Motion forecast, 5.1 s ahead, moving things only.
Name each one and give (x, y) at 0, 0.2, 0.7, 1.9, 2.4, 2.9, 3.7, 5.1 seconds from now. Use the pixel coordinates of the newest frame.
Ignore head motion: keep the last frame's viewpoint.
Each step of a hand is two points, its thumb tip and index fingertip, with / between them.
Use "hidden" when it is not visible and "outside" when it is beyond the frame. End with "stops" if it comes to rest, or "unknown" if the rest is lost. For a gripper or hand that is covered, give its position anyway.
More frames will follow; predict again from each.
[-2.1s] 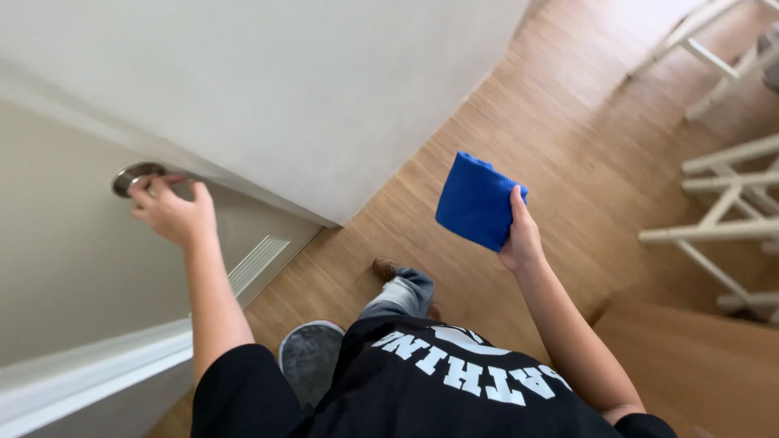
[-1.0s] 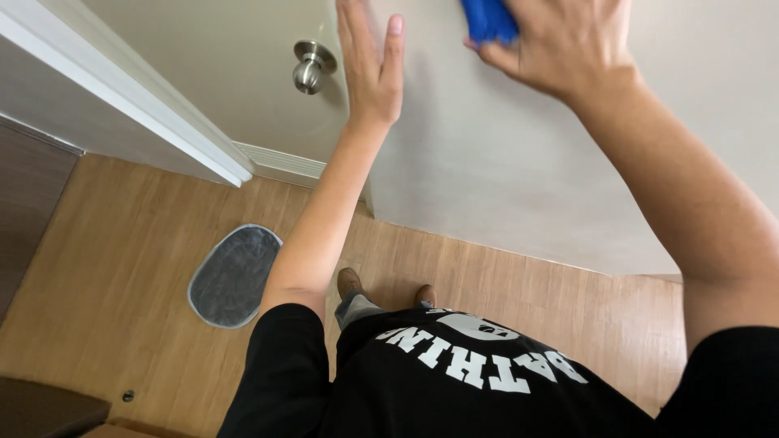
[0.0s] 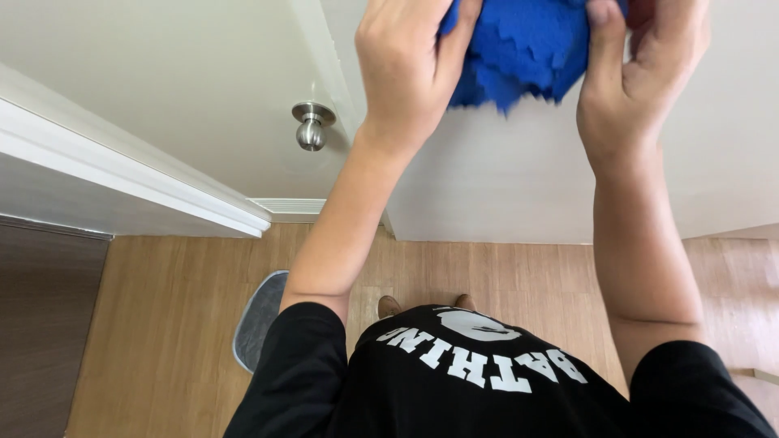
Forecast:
blue cleaning cloth: (526, 46) (517, 102) (483, 186) (500, 195) (505, 227) (487, 200) (509, 56) (504, 17)
left hand: outside/(452, 21) (469, 37)/(476, 40) (487, 153)/(484, 144) (372, 177)/(413, 170) (423, 207)/(409, 162) (403, 179)/(402, 164) (461, 40)/(440, 18) (485, 48)/(428, 4)

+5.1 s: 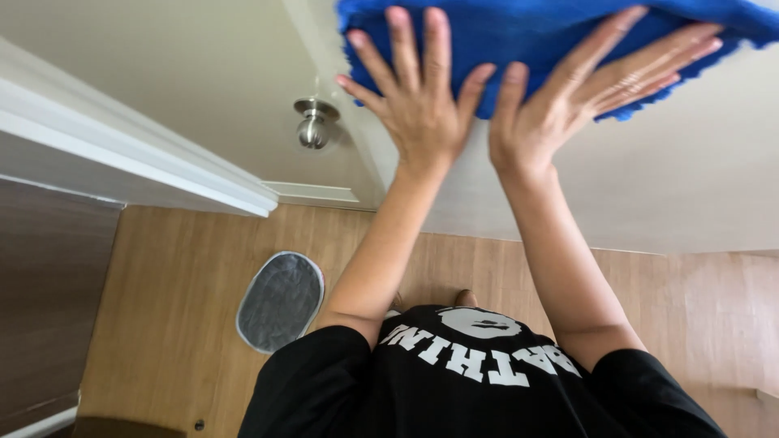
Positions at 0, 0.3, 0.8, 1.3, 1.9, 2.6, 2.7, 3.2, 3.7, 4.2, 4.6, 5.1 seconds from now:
blue cleaning cloth: (517, 43) (462, 41) outside (717, 69) (466, 66) outside outside outside (609, 63) outside outside outside
left hand: (495, 70)/(434, 16) (430, 56)/(347, 19) outside (704, 91)/(684, 37) (460, 79)/(375, 37) outside outside outside/(716, 25) (576, 72)/(485, 34) outside/(711, 57) outside outside/(730, 29)
right hand: (513, 72)/(639, 24) (462, 64)/(527, 16) outside (728, 83)/outside (484, 93)/(559, 48) outside outside outside (608, 95)/(735, 42) outside outside outside

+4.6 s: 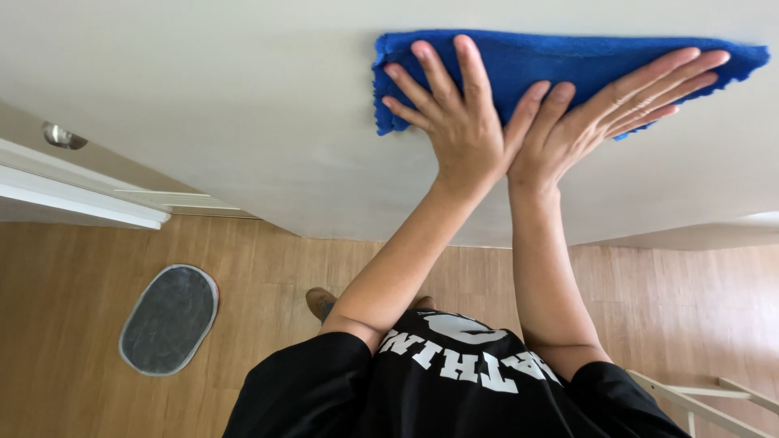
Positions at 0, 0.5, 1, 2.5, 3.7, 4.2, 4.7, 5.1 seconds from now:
blue cleaning cloth: (548, 73) (442, 65) (253, 54) (328, 77) (160, 103) (305, 122) (294, 125) (279, 127)
left hand: (545, 87)/(457, 46) (448, 76)/(368, 25) (283, 63)/(185, 11) (335, 87)/(215, 49) (150, 103)/(37, 81) (265, 130)/(205, 103) (208, 121)/(205, 143) (200, 122)/(255, 134)
right hand: (566, 97)/(691, 65) (443, 87)/(563, 55) (221, 75)/(316, 41) (356, 94)/(438, 65) (192, 113)/(234, 86) (355, 133)/(378, 103) (363, 130)/(368, 133) (329, 124)/(323, 146)

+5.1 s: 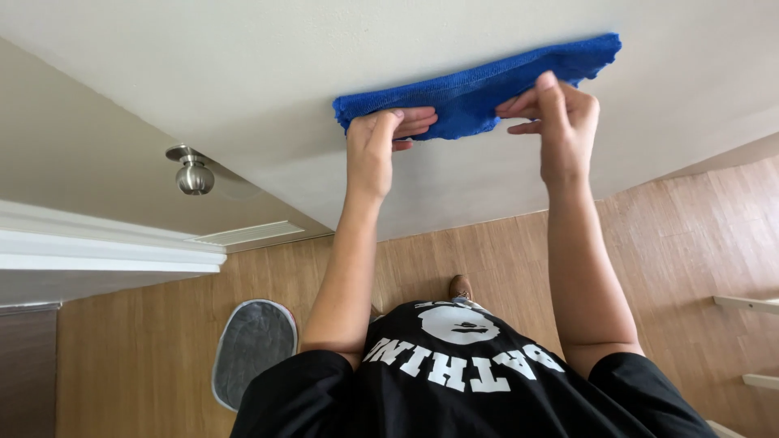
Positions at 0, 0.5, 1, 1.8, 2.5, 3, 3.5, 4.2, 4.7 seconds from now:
blue cleaning cloth: (475, 95) (468, 105) (490, 109) (319, 154) (500, 117) (444, 133) (315, 164) (441, 142) (519, 132)
left hand: (396, 110)/(435, 113) (397, 114)/(429, 123) (417, 124)/(438, 120) (248, 165)/(270, 163) (439, 133)/(455, 139) (389, 142)/(392, 149) (253, 170)/(251, 176) (373, 158)/(367, 162) (450, 150)/(453, 156)
right hand: (543, 73)/(519, 104) (554, 76)/(498, 100) (581, 86)/(538, 100) (374, 137)/(380, 164) (575, 98)/(577, 112) (509, 116)/(517, 123) (374, 153)/(363, 155) (505, 122)/(514, 134) (590, 114)/(598, 118)

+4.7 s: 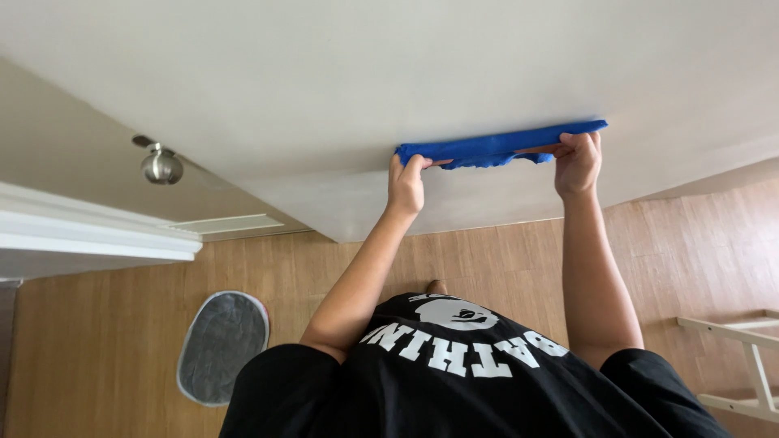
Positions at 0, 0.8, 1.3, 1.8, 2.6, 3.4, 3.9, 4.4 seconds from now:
blue cleaning cloth: (494, 146) (329, 167) (300, 168) (299, 167) (382, 168) (456, 166) (346, 181) (323, 189)
left hand: (425, 158)/(428, 164) (254, 178)/(248, 180) (212, 150)/(223, 158) (235, 163)/(229, 168) (308, 174)/(301, 174) (385, 176)/(385, 183) (267, 191)/(271, 198) (250, 200)/(251, 208)
right hand: (563, 135)/(571, 139) (390, 165)/(390, 149) (358, 155)/(350, 146) (377, 152)/(331, 162) (458, 162)/(469, 167) (527, 161)/(540, 163) (416, 185)/(427, 180) (401, 194)/(412, 191)

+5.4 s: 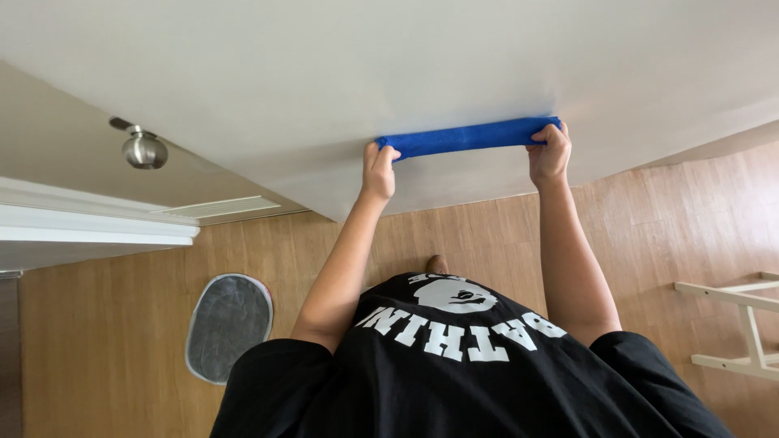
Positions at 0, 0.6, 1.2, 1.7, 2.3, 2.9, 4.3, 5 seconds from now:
blue cleaning cloth: (467, 137) (342, 162) (349, 158) (442, 141) (417, 149) (333, 165) (456, 148) (342, 166)
left hand: (394, 152)/(393, 161) (272, 176)/(272, 181) (281, 176)/(282, 180) (371, 156)/(368, 163) (349, 163)/(347, 174) (264, 178)/(264, 185) (397, 163)/(394, 177) (286, 179)/(282, 189)
right hand: (536, 136)/(550, 135) (398, 165)/(411, 155) (408, 159)/(420, 152) (500, 142)/(514, 132) (473, 150)/(486, 138) (390, 167)/(399, 156) (507, 157)/(507, 150) (390, 169)/(378, 159)

